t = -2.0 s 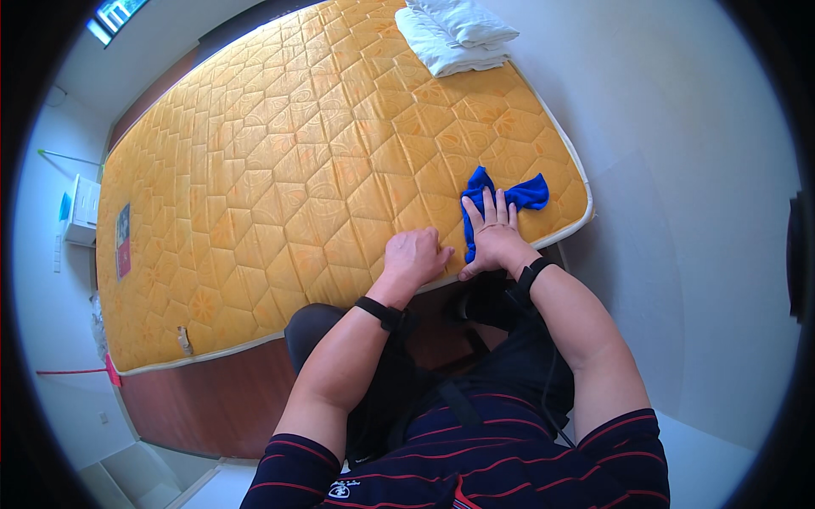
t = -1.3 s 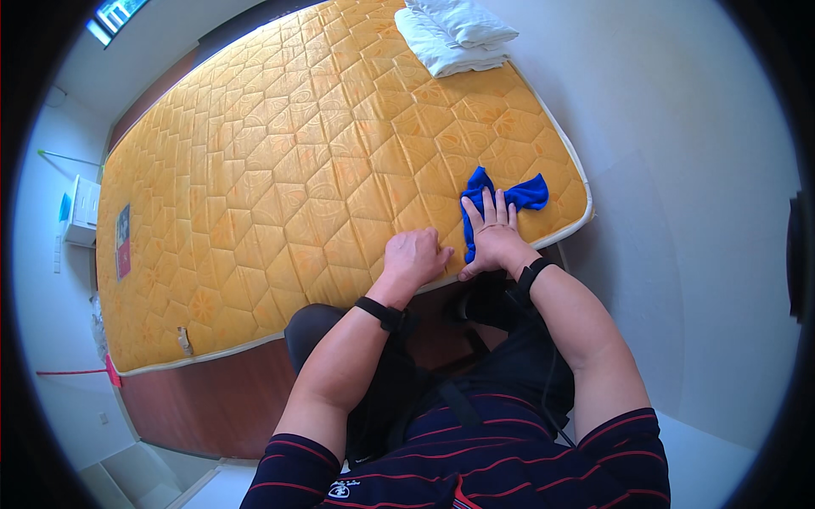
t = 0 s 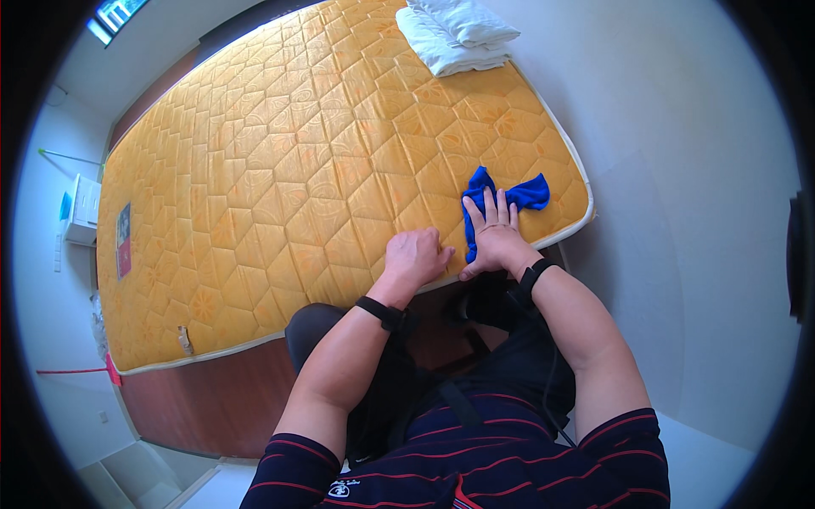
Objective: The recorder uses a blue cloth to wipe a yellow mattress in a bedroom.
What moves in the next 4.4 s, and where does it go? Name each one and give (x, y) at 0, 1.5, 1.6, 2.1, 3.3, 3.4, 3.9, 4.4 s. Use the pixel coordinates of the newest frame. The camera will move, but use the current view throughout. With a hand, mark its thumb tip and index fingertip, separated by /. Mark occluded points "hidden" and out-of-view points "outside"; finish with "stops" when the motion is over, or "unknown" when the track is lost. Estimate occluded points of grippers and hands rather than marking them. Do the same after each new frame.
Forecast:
blue cloth: hidden hidden hidden (496, 200) (476, 174) (476, 171) (467, 183) (453, 173)

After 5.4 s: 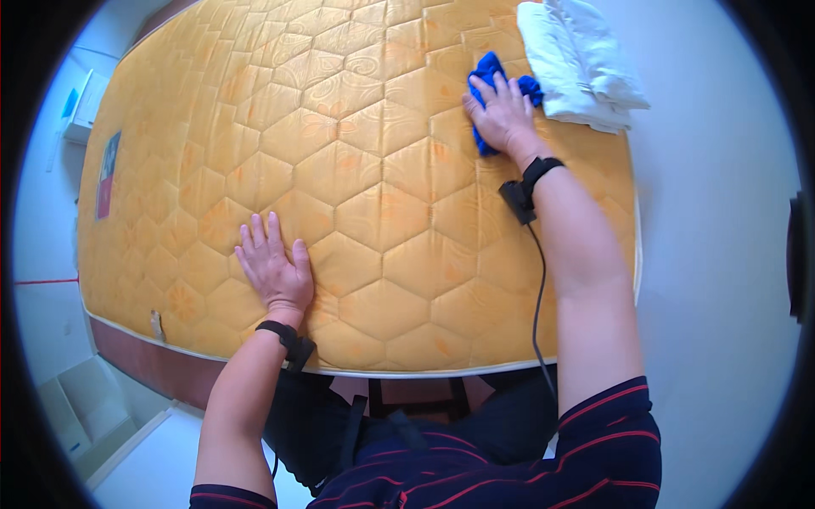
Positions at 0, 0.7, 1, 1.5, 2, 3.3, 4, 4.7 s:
blue cloth: (499, 94) (561, 164) (567, 140) (528, 173) (498, 158) (472, 217) (469, 273) (466, 270)
right hand: (463, 98)/(475, 77) (518, 162)/(537, 140) (524, 125)/(550, 107) (477, 192)/(503, 153) (444, 181)/(472, 135) (428, 252)/(442, 210) (420, 315)/(432, 276) (405, 309)/(428, 262)

